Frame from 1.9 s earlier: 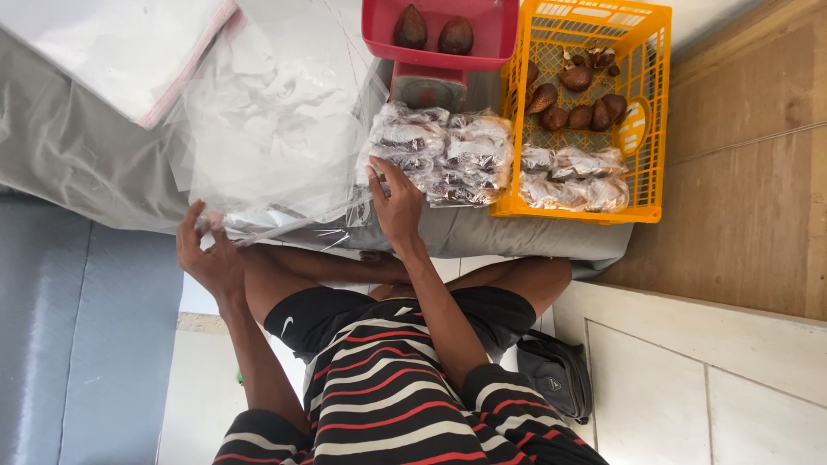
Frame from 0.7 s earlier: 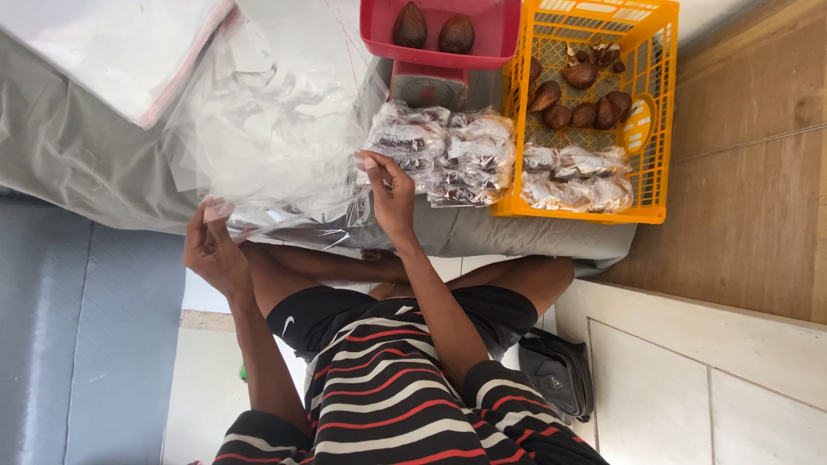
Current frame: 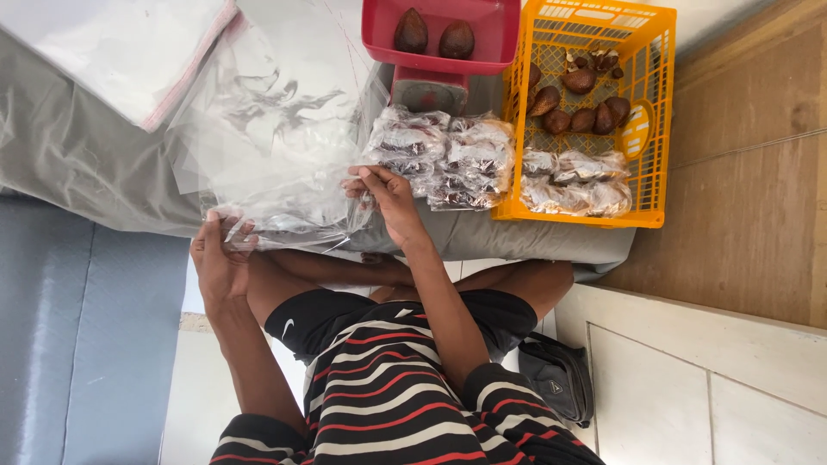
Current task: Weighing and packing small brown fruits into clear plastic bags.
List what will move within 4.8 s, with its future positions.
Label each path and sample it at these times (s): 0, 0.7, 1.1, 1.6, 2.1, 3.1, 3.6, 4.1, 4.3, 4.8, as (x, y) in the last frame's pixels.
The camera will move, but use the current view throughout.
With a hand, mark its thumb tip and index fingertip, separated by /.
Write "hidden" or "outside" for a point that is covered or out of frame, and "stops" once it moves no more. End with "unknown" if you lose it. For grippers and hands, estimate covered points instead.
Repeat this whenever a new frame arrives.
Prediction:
clear plastic bag: (284, 196) (301, 207) (283, 207) (299, 196) (285, 184) (236, 160) (243, 111) (296, 159) (304, 164) (314, 200)
left hand: (208, 216)/(224, 218) (216, 227)/(237, 219) (225, 247)/(213, 249) (268, 244)/(239, 230) (233, 229)/(207, 214) (143, 206)/(116, 208) (152, 158)/(118, 153) (246, 197)/(237, 188) (249, 200)/(250, 190) (240, 213)/(252, 209)
right hand: (365, 172)/(354, 169) (381, 184)/(377, 188) (362, 214)/(374, 205) (365, 205)/(373, 184) (365, 172)/(374, 157) (343, 128)/(344, 110) (354, 99)/(366, 68) (371, 157)/(370, 141) (373, 157)/(374, 144) (393, 174)/(385, 172)

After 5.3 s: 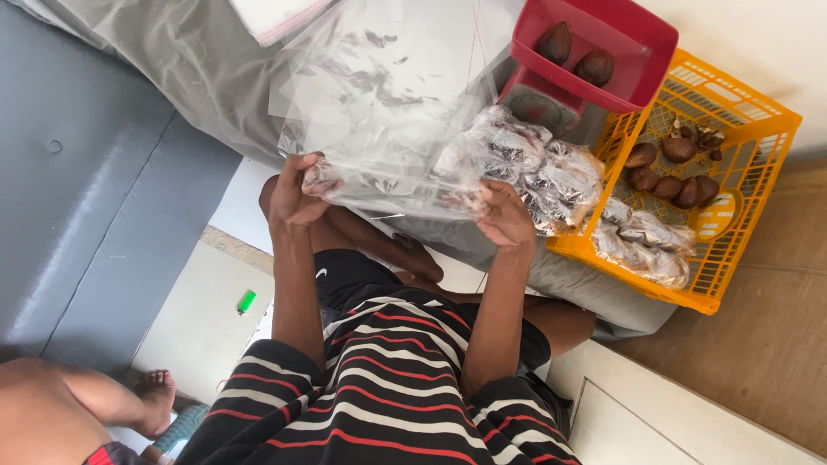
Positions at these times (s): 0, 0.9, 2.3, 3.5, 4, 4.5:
clear plastic bag: (394, 183) (388, 148) (386, 116) (397, 172) (392, 186) (391, 155)
left hand: (310, 157)/(314, 170) (333, 150)/(315, 146) (314, 131)/(294, 120) (313, 151)/(326, 155) (297, 156)/(296, 165) (336, 156)/(319, 152)
right hand: (483, 190)/(474, 190) (449, 174)/(470, 186) (470, 158)/(480, 142) (486, 175)/(478, 165) (491, 176)/(489, 188) (455, 173)/(481, 185)

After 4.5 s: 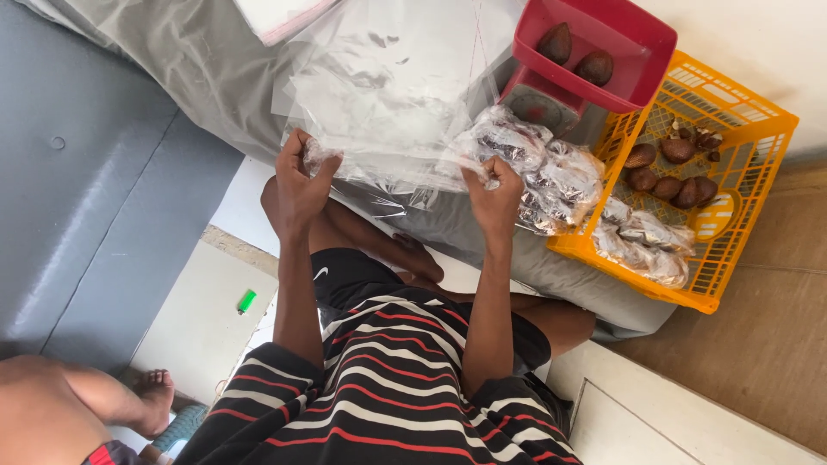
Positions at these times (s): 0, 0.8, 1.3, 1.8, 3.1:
clear plastic bag: (394, 158) (393, 142) (415, 147) (405, 146) (404, 188)
left hand: (340, 159)/(324, 155) (314, 138)/(307, 125) (352, 153)/(343, 135) (325, 146)/(315, 131) (327, 157)/(336, 163)
right hand: (458, 176)/(483, 188) (476, 152)/(488, 138) (496, 156)/(515, 142) (471, 160)/(492, 156) (484, 181)/(475, 178)

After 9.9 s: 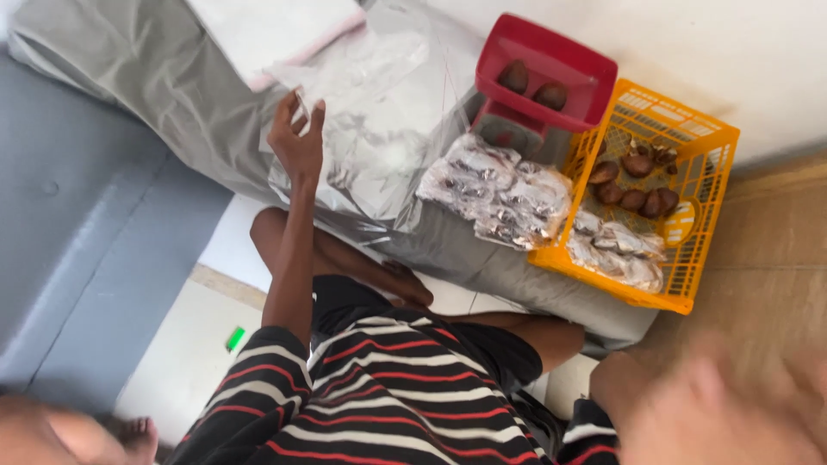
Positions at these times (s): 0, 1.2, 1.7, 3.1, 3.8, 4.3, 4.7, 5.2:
clear plastic bag: (351, 75) (372, 122) (379, 140) (373, 183) (375, 167) (384, 159) (383, 161) (395, 145)
left hand: (323, 105)/(300, 87) (298, 138)/(288, 115) (316, 167)/(304, 147) (289, 165)/(287, 185) (327, 168)/(302, 156) (329, 169)/(311, 130) (346, 191)/(300, 125) (343, 176)/(320, 128)
right hand: (686, 380)/(698, 377) (454, 118)/(456, 109) (455, 152)/(461, 130) (460, 166)/(461, 190) (442, 190)/(440, 152) (444, 191)/(463, 131) (440, 191)/(445, 148) (458, 173)/(473, 138)

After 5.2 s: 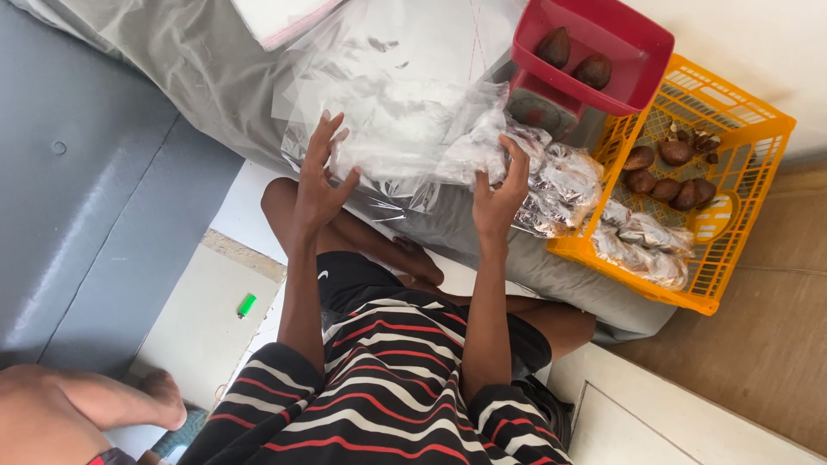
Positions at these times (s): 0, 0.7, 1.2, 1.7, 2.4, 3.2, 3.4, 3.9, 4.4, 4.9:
clear plastic bag: (416, 137) (407, 126) (415, 133) (417, 145) (402, 183) (399, 178) (393, 174) (403, 168) (408, 166) (416, 151)
left hand: (359, 167)/(338, 115) (317, 145)/(304, 119) (346, 145)/(330, 127) (343, 147)/(342, 136) (327, 157)/(339, 160) (335, 157)/(319, 184) (329, 152)/(313, 168) (342, 152)/(332, 149) (342, 156)/(327, 120) (354, 162)/(332, 116)
right hand: (480, 169)/(500, 134) (492, 160)/(514, 141) (493, 160)/(501, 140) (487, 160)/(492, 145) (478, 182)/(469, 176) (473, 168)/(481, 180) (455, 179)/(472, 161) (460, 177)/(478, 144) (472, 176)/(509, 132) (486, 177)/(502, 136)

